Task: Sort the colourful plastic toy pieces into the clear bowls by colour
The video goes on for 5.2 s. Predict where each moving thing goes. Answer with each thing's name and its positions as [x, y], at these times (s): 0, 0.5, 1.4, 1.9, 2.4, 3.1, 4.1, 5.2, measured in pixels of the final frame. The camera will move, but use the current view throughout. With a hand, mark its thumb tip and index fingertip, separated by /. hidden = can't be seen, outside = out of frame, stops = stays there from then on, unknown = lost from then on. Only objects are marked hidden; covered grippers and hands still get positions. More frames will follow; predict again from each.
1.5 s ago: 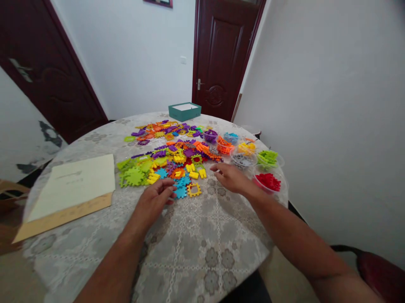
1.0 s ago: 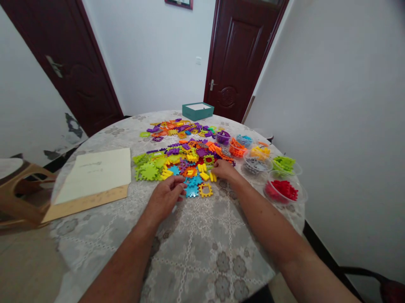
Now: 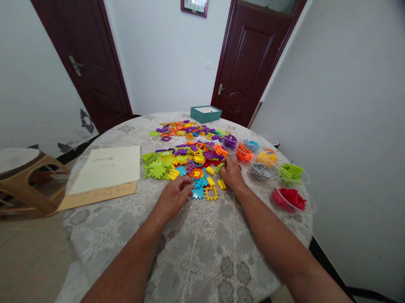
green square frame piece: [220, 167] [190, 176] [157, 180] [172, 183] hidden hidden hidden hidden
green toothed tile: hidden hidden hidden [208, 170] [190, 185] hidden hidden hidden
bunch of green gear pieces: [156, 169] [156, 169] [156, 169] [156, 169] [156, 169] [140, 175] [169, 181] [181, 187]
left hand: [195, 186]/[195, 184] [193, 181]/[190, 175] [164, 179]/[157, 172] [172, 178]/[169, 173] [187, 186]/[187, 176] [135, 179]/[120, 172] [164, 177]/[160, 171] [177, 176]/[185, 173]
right hand: [224, 168]/[221, 162] [195, 178]/[195, 171] [188, 165]/[189, 166] [211, 171]/[212, 172] [195, 184]/[192, 178] [160, 185]/[147, 169] [194, 182]/[194, 166] [192, 183]/[192, 166]

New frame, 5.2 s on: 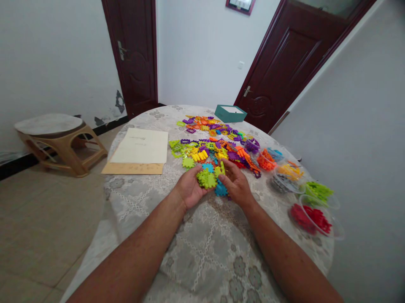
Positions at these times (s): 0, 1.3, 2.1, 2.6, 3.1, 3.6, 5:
bunch of green gear pieces: [207, 178] [268, 165] [317, 187] [317, 186] [318, 187] [322, 189] [322, 189]
bunch of green toothed tiles: hidden [199, 159] [199, 159] [199, 159] [199, 159] [199, 159] [206, 176]
left hand: [205, 166]/[212, 165] [228, 176]/[222, 165] [223, 176]/[217, 169] [224, 176]/[218, 172] [211, 169]/[209, 166] [194, 166]/[194, 160] [193, 177]/[197, 172]
right hand: [219, 176]/[221, 160] [268, 171]/[270, 156] [315, 180]/[319, 173] [326, 184]/[321, 178] [319, 184]/[322, 180] [269, 180]/[265, 173] [210, 188]/[206, 180]

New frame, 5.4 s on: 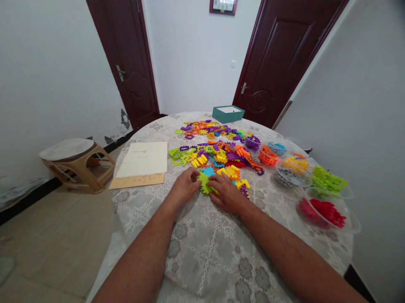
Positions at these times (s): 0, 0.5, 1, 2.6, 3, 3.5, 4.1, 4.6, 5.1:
bunch of green toothed tiles: [205, 183] [201, 181] [189, 172] [215, 178] [235, 174] [348, 174] [332, 179] stops
left hand: [199, 183]/[200, 177] [199, 178]/[197, 167] [188, 170]/[184, 162] [216, 182]/[206, 158] [220, 185]/[214, 164] [222, 185]/[214, 173] [221, 187]/[214, 175] [223, 188]/[216, 177] [221, 188]/[216, 179]
right hand: [211, 194]/[205, 189] [214, 188]/[208, 184] [205, 191]/[202, 181] [205, 185]/[207, 170] [226, 182]/[228, 174] [344, 174]/[347, 172] [343, 178]/[343, 180] [358, 188]/[352, 182] [353, 190]/[333, 176]

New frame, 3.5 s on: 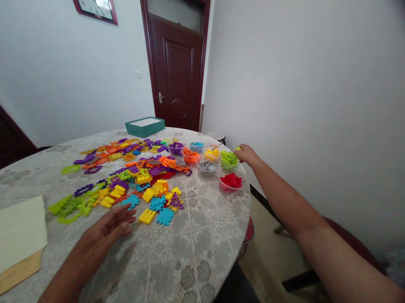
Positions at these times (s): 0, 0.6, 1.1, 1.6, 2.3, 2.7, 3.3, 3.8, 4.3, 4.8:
purple toothed piece: [175, 200] [175, 200] [175, 200] [175, 200] [175, 200] [175, 203] [175, 195] [174, 190] [173, 185] [174, 145]
left hand: [136, 220]/[132, 206] [137, 223]/[134, 209] [139, 223]/[136, 210] [138, 222]/[137, 213] [123, 220]/[124, 213] [137, 228]/[140, 215] [143, 228]/[143, 214] [148, 224]/[146, 210] [147, 220]/[146, 209] [143, 222]/[143, 201]
right hand: [234, 154]/[236, 151] [237, 155]/[238, 156] [244, 159]/[241, 156] [241, 161]/[231, 156] [206, 192]/[195, 191] [175, 211]/[172, 200] [177, 197]/[171, 199] [176, 187]/[176, 191] [175, 189]/[174, 186] [181, 145]/[179, 142]

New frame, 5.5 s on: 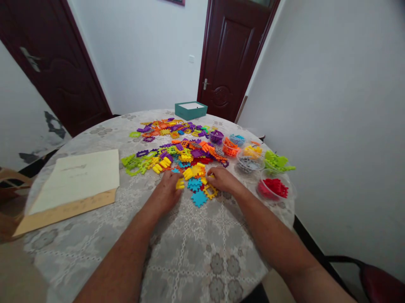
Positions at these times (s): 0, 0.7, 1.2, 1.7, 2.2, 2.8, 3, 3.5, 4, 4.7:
yellow ridged pieces: [180, 183] [185, 185] [188, 177] [196, 173] [253, 134] [254, 145] [254, 148] stops
yellow ridged connector pieces: hidden hidden hidden hidden [200, 170] [200, 170] [200, 170] [203, 176] [208, 170] [193, 176]
left hand: [179, 188]/[184, 178] [186, 192]/[189, 179] [188, 185]/[189, 173] [193, 186]/[192, 169] [188, 181]/[188, 175] [183, 179]/[183, 175] [182, 180]/[183, 174] [183, 187]/[186, 174] [185, 185]/[187, 182] [191, 181]/[189, 179]
right hand: [208, 179]/[207, 178] [205, 186]/[200, 183] [201, 178]/[199, 176] [197, 177]/[197, 168] [251, 140]/[251, 136] [243, 142]/[238, 140] [216, 165]/[210, 161] [203, 185]/[198, 176] [204, 178]/[203, 169] [196, 173]/[195, 177]

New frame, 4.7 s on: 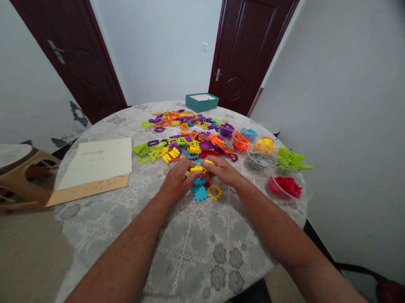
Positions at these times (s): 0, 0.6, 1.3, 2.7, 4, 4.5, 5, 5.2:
yellow square frame piece: [215, 192] [215, 194] [198, 172] [198, 167] [247, 133] [264, 141] stops
yellow ridged connector pieces: [200, 167] [182, 160] [192, 166] [196, 165] hidden hidden hidden hidden
left hand: [198, 172]/[197, 170] [187, 160]/[187, 159] [198, 167]/[198, 162] [196, 165]/[196, 161] [194, 164]/[191, 164] [189, 164]/[188, 165] [189, 164]/[188, 165] [186, 163]/[185, 162]
right hand: [203, 165]/[203, 169] [216, 190]/[213, 188] [202, 171]/[203, 169] [204, 160]/[201, 161] [248, 138]/[246, 133] [270, 136]/[267, 131] stops

